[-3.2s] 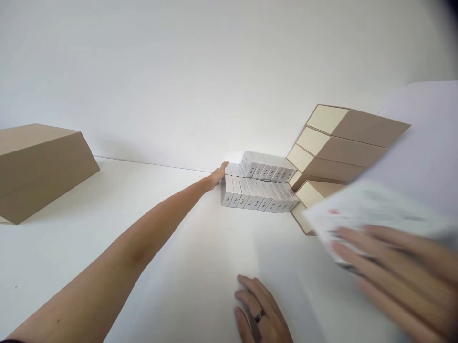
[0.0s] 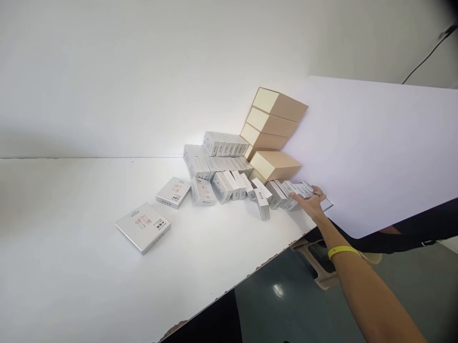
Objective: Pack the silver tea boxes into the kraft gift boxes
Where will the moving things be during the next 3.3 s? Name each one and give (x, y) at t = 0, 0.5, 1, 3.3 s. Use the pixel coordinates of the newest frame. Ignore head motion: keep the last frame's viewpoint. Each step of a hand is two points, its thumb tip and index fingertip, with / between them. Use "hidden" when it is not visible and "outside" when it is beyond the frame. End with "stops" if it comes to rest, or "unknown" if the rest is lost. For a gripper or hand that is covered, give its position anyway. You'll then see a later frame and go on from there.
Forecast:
bunch of four silver tea boxes: (301, 192) (304, 193) (306, 193) (162, 136)
right hand: (289, 195)/(311, 187) (298, 194)/(315, 187) (316, 185)/(306, 186) (189, 132)/(186, 132)

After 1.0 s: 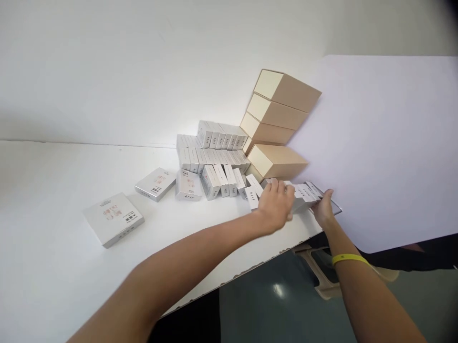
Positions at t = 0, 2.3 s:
bunch of four silver tea boxes: (303, 194) (129, 118)
left hand: (291, 219)/(284, 193) (132, 146)/(127, 111)
right hand: (322, 187)/(311, 187) (170, 118)/(170, 118)

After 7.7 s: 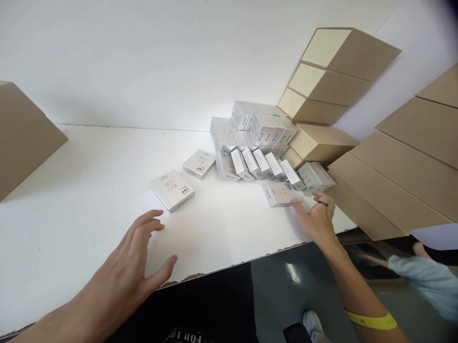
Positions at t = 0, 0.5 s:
left hand: (172, 256)/(163, 230) (225, 202)/(218, 188)

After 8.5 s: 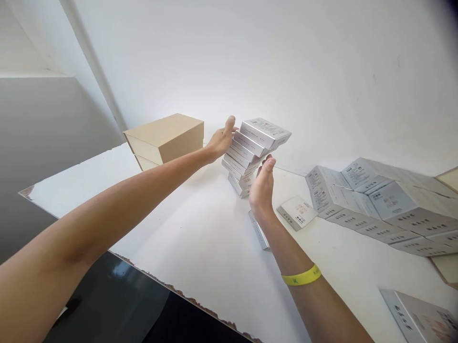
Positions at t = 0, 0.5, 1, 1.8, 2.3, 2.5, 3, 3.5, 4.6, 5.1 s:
stack of silver tea boxes: (257, 142) (257, 143) (255, 141) (256, 142) (257, 142) (254, 141) (255, 130) (210, 177) (196, 210) (196, 210)
stack of silver tea boxes: (240, 178) (240, 178) (240, 178) (240, 178) (240, 178) (240, 178) (240, 178) (240, 178) (240, 178) (251, 177)
left hand: (234, 117)/(241, 131) (239, 116)/(245, 124) (239, 117)/(248, 129) (244, 117)/(253, 123) (248, 118)/(256, 123) (246, 115)/(255, 121) (245, 92)/(261, 98) (174, 154)/(198, 144) (238, 147)/(229, 148) (251, 157)/(246, 163)
right hand: (275, 158)/(268, 145) (281, 153)/(283, 135) (280, 151)/(279, 131) (279, 148)/(285, 129) (280, 147)/(286, 130) (277, 145)/(285, 130) (275, 136)/(285, 124) (225, 196)/(242, 163) (269, 183)/(266, 186) (272, 176)/(262, 179)

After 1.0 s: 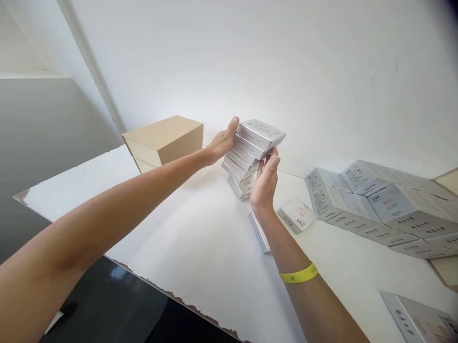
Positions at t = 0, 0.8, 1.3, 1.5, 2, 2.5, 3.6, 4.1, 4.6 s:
stack of silver tea boxes: (254, 144) (256, 144) (257, 145) (254, 144) (254, 133) (209, 181) (195, 214) stops
stack of silver tea boxes: (240, 181) (240, 181) (240, 181) (240, 181) (240, 181) (240, 181) (240, 181) (250, 180) (256, 183)
left hand: (238, 119)/(248, 132) (244, 120)/(252, 125) (247, 121)/(256, 126) (245, 118)/(254, 124) (245, 95)/(260, 101) (173, 159)/(197, 147) (238, 150)/(228, 151) (250, 159)/(245, 165) (250, 155)/(242, 171)
right hand: (281, 155)/(279, 134) (280, 151)/(284, 132) (280, 150)/(286, 133) (277, 149)/(285, 133) (275, 140)/(285, 127) (225, 201)/(242, 167) (269, 186)/(266, 188) (272, 179)/(262, 182) (275, 180)/(261, 182)

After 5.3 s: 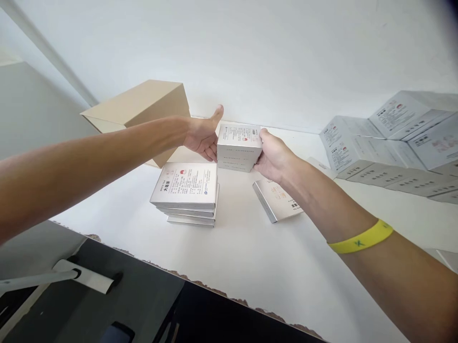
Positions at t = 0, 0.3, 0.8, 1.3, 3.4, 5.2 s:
stack of silver tea boxes: (239, 147) (227, 146) (225, 144) (225, 144) (199, 125) (211, 130)
left hand: (231, 110)/(235, 148) (225, 108)/(229, 139) (233, 124)/(233, 147) (220, 161)/(228, 128) unknown
right hand: (262, 127)/(244, 132) (251, 125)/(235, 131) (249, 118)/(232, 132) (231, 158)/(246, 123) (214, 89)/(213, 125) (292, 158)/(319, 130)

